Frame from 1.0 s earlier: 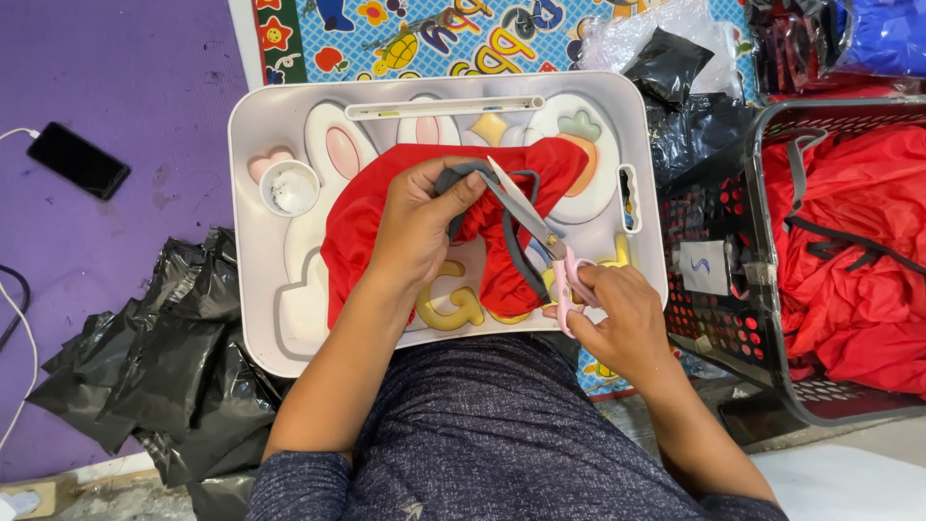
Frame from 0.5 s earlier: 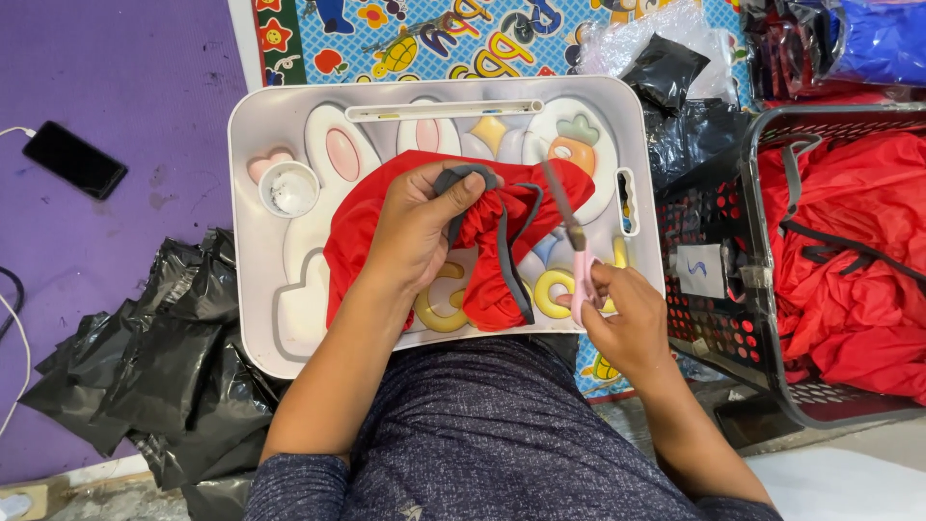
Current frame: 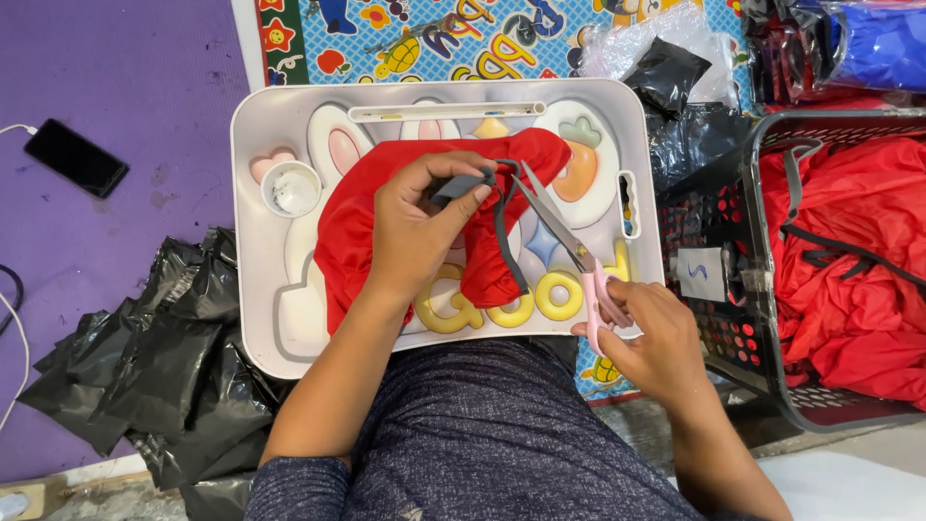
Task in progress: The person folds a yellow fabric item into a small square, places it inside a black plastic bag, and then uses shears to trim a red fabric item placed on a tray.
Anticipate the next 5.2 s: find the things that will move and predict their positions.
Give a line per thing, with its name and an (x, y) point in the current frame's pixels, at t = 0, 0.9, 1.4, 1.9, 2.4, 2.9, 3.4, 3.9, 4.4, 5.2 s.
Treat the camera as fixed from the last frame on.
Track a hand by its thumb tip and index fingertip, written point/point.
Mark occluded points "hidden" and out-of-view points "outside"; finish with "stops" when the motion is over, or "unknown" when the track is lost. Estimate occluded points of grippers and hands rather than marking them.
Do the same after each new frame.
red fabric item with gray trim: (441, 217) (417, 215) (430, 218) (441, 221) (443, 225) (442, 222) (448, 223) (446, 224) (437, 224) (438, 224)
pink-handled scissors: (582, 253) (585, 243) (630, 205) (608, 126) (599, 120) (592, 131) (573, 128) (619, 110) (583, 235) (575, 244)
left hand: (495, 188)/(483, 173) (486, 188)/(485, 189) (473, 183)/(473, 171) (479, 202)/(489, 173) (457, 185)/(488, 198) (500, 216)/(502, 207) (509, 215)/(510, 217) (496, 198)/(499, 213) (485, 198)/(494, 193) (489, 212)/(495, 203)
right hand: (590, 318)/(601, 296) (611, 299)/(629, 284) (577, 273)/(606, 248) (537, 205)/(566, 185) (537, 215)/(558, 192) (526, 217)/(549, 196) (507, 211)/(538, 181) (533, 188)/(561, 173) (576, 308)/(596, 269) (608, 301)/(610, 275)

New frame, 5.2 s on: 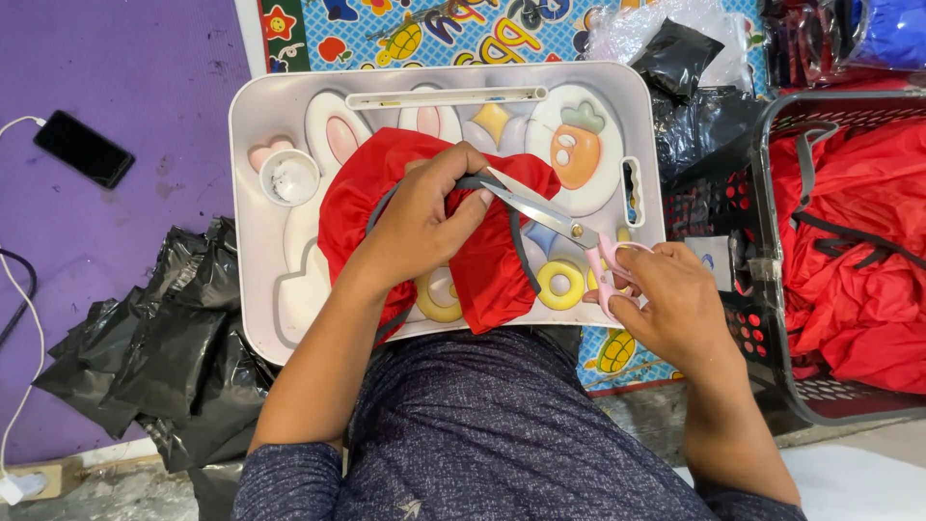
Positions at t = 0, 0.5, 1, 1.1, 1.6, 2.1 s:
pink-handled scissors: (577, 232) (583, 231) (587, 238) (578, 241) (569, 234) (612, 225)
right hand: (610, 289)/(613, 262) (615, 279)/(624, 258) (603, 301)/(610, 271) (598, 304)/(605, 274) (603, 292)/(602, 269) (604, 294)/(625, 260)

